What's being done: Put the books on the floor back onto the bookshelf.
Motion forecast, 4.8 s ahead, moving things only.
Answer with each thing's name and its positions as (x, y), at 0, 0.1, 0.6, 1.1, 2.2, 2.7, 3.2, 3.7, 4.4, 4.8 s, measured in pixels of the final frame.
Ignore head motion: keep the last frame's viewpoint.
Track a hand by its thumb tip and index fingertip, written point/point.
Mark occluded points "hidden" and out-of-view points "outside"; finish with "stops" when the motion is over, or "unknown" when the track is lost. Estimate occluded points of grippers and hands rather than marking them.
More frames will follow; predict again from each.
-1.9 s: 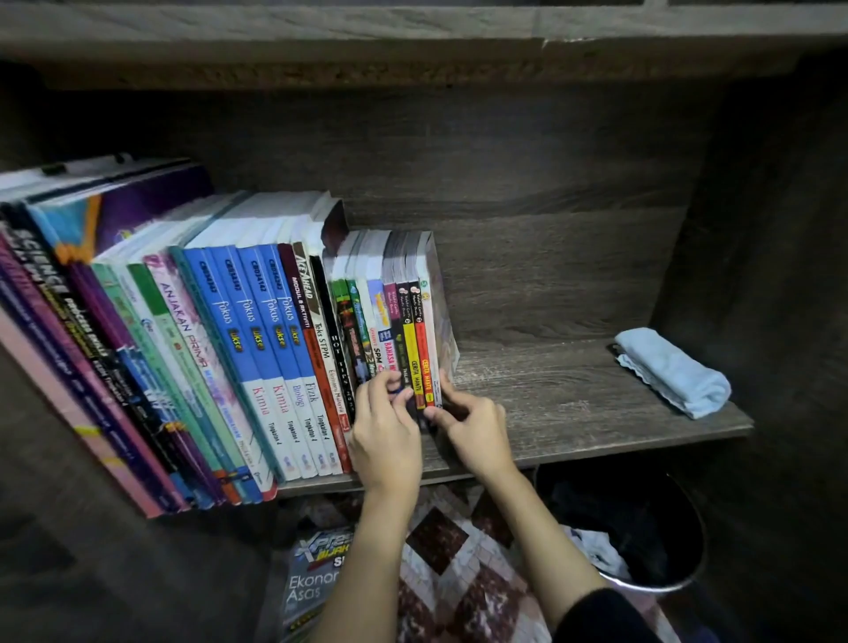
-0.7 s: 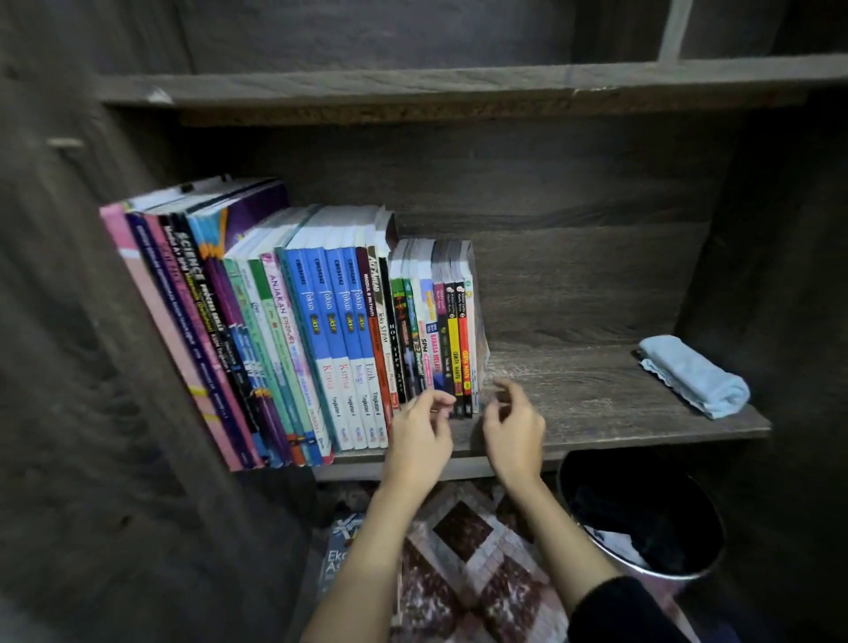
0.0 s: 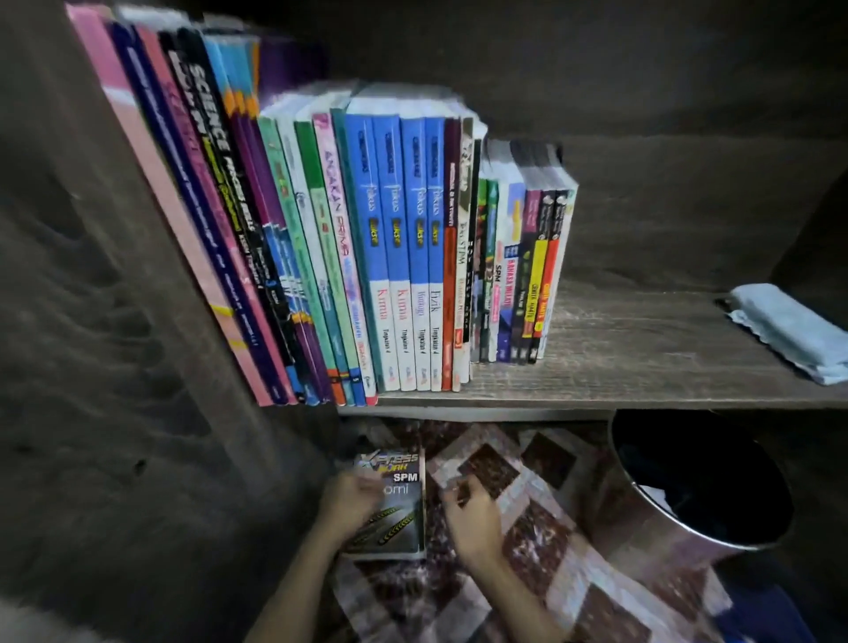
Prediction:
gray Ekonomi Asas book: (388, 504) (388, 504) (388, 504) (394, 491) (405, 500) (445, 489) (572, 522) (752, 573) outside (801, 362)
thick purple novel: hidden hidden hidden hidden (414, 573) (435, 548) (529, 571) (681, 636) outside (788, 441)
left hand: (378, 492)/(385, 489) (368, 504)/(369, 498) (364, 506)/(354, 528) (376, 501)/(367, 528) (410, 517)/(407, 523) (448, 494)/(444, 504) (567, 491)/(546, 523) (713, 532)/(693, 563) outside (737, 348)/(738, 370)
right hand: (449, 488)/(450, 487) (431, 497)/(441, 500) (412, 513)/(416, 530) (397, 507)/(405, 530) (416, 477)/(451, 495) (446, 469)/(450, 487) (575, 470)/(552, 477) (697, 483)/(679, 482) outside/(833, 413) (774, 328)/(765, 343)

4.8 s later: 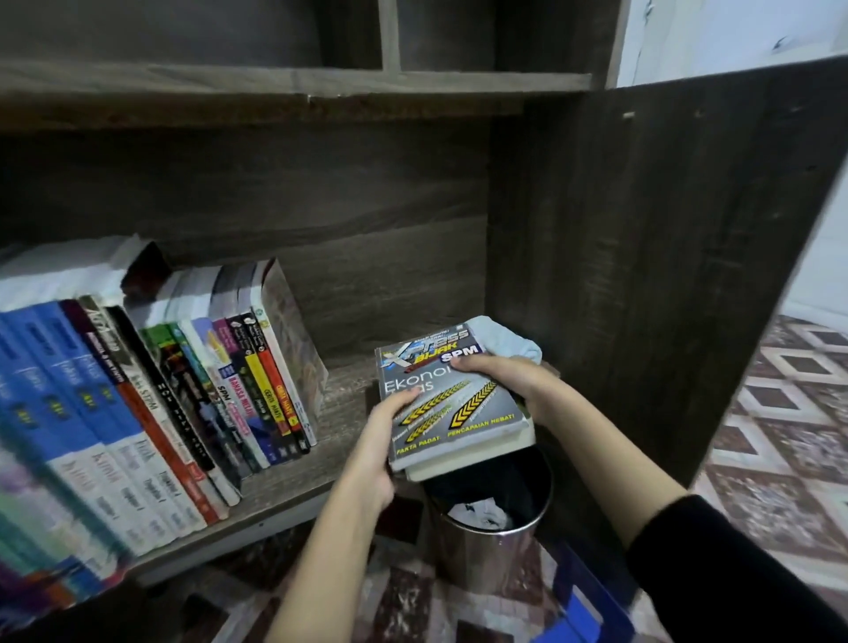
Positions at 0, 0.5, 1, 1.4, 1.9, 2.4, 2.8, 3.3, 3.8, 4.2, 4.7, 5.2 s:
gray Ekonomi Asas book: (448, 395) (424, 402) (414, 401) (404, 398) (521, 348) (502, 419) (492, 426) (478, 434) (465, 442) stops
thick purple novel: (469, 452) (437, 462) (407, 469) (407, 464) (503, 351) (450, 417) (451, 431) (463, 427) (449, 386) stops
thin white book with deer illustration: hidden hidden hidden (377, 469) (428, 327) (433, 370) (433, 373) (433, 368) (434, 358) (407, 313) (380, 312) (289, 338)
left hand: (426, 393)/(440, 405) (410, 410)/(414, 421) (410, 413)/(421, 427) (409, 402)/(421, 419) (389, 382)/(403, 391) (422, 395)/(424, 390) (427, 418)/(426, 397) (432, 407)/(427, 395) (428, 407)/(431, 387) (376, 388)/(376, 351) (329, 324)/(307, 286) (317, 338)/(279, 257)
right hand: (449, 366)/(460, 374) (436, 380)/(475, 387) (441, 492)/(426, 424) (434, 450)/(424, 407) (446, 354)/(478, 345) (431, 393)/(447, 391) (441, 388)/(523, 421) (432, 387)/(481, 378) (479, 360)/(490, 345) (443, 362)/(464, 334) (383, 369)/(397, 318) (310, 417)/(299, 368)

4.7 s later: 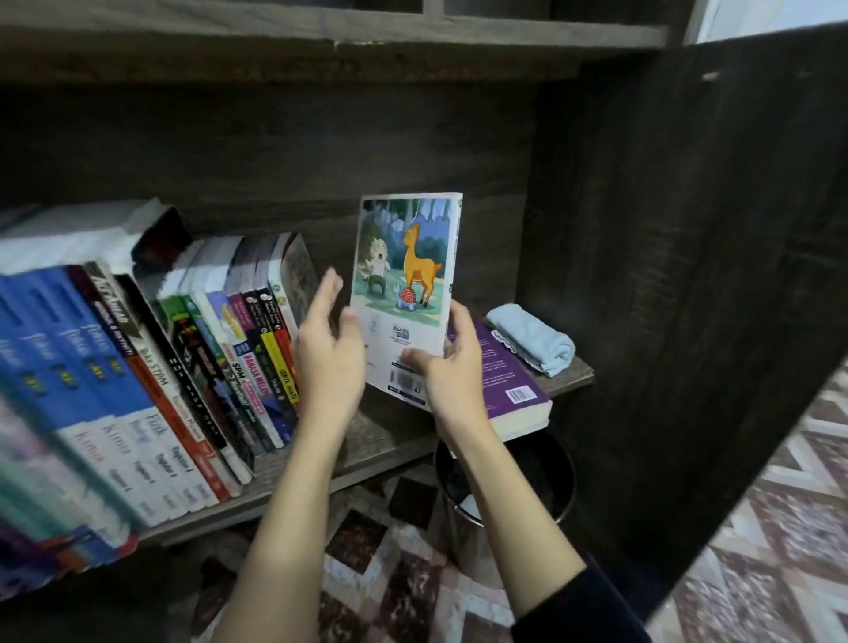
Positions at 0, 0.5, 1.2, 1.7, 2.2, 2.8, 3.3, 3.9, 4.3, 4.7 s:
thick purple novel: (504, 382) (504, 382) (504, 382) (504, 382) (504, 382) (466, 374) (465, 374) (471, 335) (424, 315) (335, 329)
thin white book with deer illustration: (404, 294) (308, 317) (312, 339) (312, 335) (290, 253) stops
left hand: (349, 303)/(328, 260) (335, 318)/(298, 227) (315, 332)/(289, 262) (307, 329)/(283, 265) (349, 325)/(350, 298) (456, 393)/(444, 409) (448, 382)/(440, 394) (417, 361)/(414, 341) (355, 261)/(355, 214) (365, 330)/(339, 243)
right hand: (405, 354)/(423, 301) (325, 399)/(316, 347) (340, 431)/(325, 383) (342, 420)/(327, 372) (433, 355)/(422, 337) (498, 368)/(522, 389) (492, 367)/(511, 388) (473, 364)/(481, 346) (408, 361)/(448, 321) (342, 398)/(361, 338)

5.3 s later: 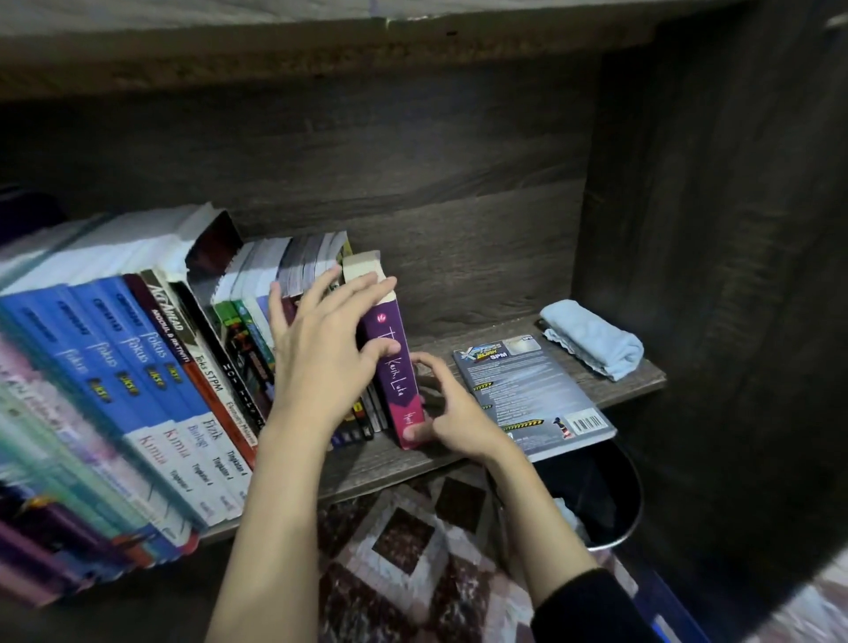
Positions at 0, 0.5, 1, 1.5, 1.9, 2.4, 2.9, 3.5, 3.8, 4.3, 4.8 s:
gray Ekonomi Asas book: (533, 395) (533, 395) (533, 395) (533, 395) (533, 395) (516, 394) (529, 394) (525, 330) (458, 318) (399, 331) (403, 338)
thick purple novel: (388, 351) (379, 336) (380, 333) (384, 330) (367, 277) stops
left hand: (397, 331)/(389, 265) (375, 324)/(367, 264) (364, 329)/(362, 264) (366, 322)/(361, 259) (396, 314)/(399, 269) (479, 395)/(469, 404) (491, 412)/(494, 416) (446, 312)/(463, 271) (448, 273)/(419, 229) (407, 310)/(388, 239) (391, 322)/(380, 264)
right hand: (409, 441)/(403, 363) (393, 417)/(393, 342) (395, 408)/(400, 355) (406, 410)/(405, 349) (470, 384)/(454, 329) (539, 385)/(571, 365) (545, 403)/(564, 394) (520, 367)/(543, 330) (456, 380)/(476, 357) (395, 397)/(403, 338) (394, 409)/(412, 328)

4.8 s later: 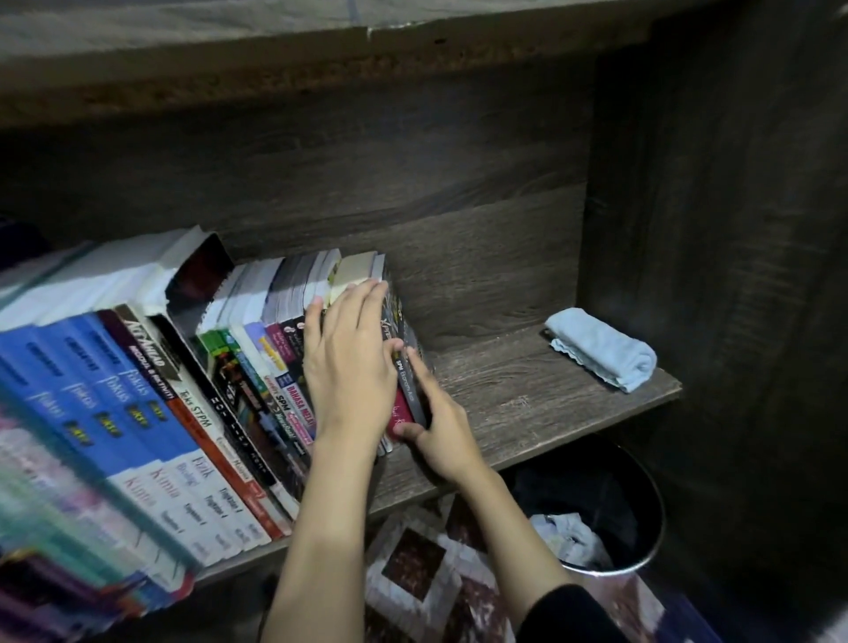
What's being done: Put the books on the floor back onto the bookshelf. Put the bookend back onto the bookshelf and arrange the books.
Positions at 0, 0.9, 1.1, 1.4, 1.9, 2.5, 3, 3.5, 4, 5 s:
gray Ekonomi Asas book: (404, 355) (408, 351) (409, 348) (409, 346) (407, 336) (401, 341) stops
blue bookend: (685, 623) (685, 623) (685, 623) (685, 623) (685, 623) (685, 623) (685, 623) outside outside outside
left hand: (390, 342)/(375, 282) (390, 346)/(375, 283) (391, 345)/(376, 282) (390, 343)/(370, 278) (386, 328)/(365, 266) (473, 326)/(491, 291) (678, 534)/(685, 521) outside outside outside
right hand: (397, 431)/(412, 346) (412, 434)/(412, 359) (406, 427)/(421, 362) (405, 430)/(419, 361) (432, 423)/(424, 355) (569, 407)/(559, 361) (750, 604)/(740, 553) outside/(725, 638) outside outside/(774, 619)

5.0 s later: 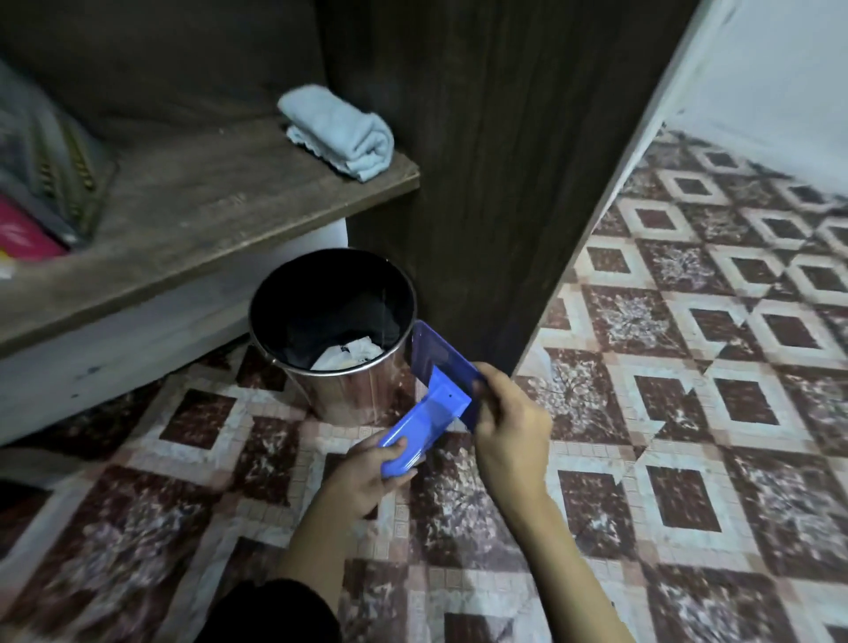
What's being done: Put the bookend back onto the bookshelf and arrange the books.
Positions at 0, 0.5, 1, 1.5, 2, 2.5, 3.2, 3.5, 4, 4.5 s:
gray Ekonomi Asas book: (50, 166) (50, 166) (50, 166) (50, 166) (50, 166) (50, 166) (50, 166) (50, 166) (30, 80) (24, 80)
thick purple novel: (24, 232) (24, 232) (24, 232) (24, 232) (24, 232) (24, 232) (24, 232) (24, 232) outside outside
blue bookend: (441, 391) (441, 233) outside (191, 69) (175, 93) (203, 101) (189, 103) (187, 99) (188, 99) (109, 100)
left hand: (410, 444)/(413, 432) (357, 322)/(369, 306) (89, 123)/(101, 96) (128, 185)/(137, 195) (153, 185)/(168, 189) (135, 201)/(152, 184) (75, 174)/outside (41, 144)/outside (12, 127)/outside (32, 119)/outside
right hand: (481, 396)/(465, 362) (546, 216)/(538, 148) outside outside outside (242, 173)/(246, 162) (233, 166)/(240, 159) (230, 166)/(237, 158) (234, 165)/(240, 162) (162, 180)/(173, 184)

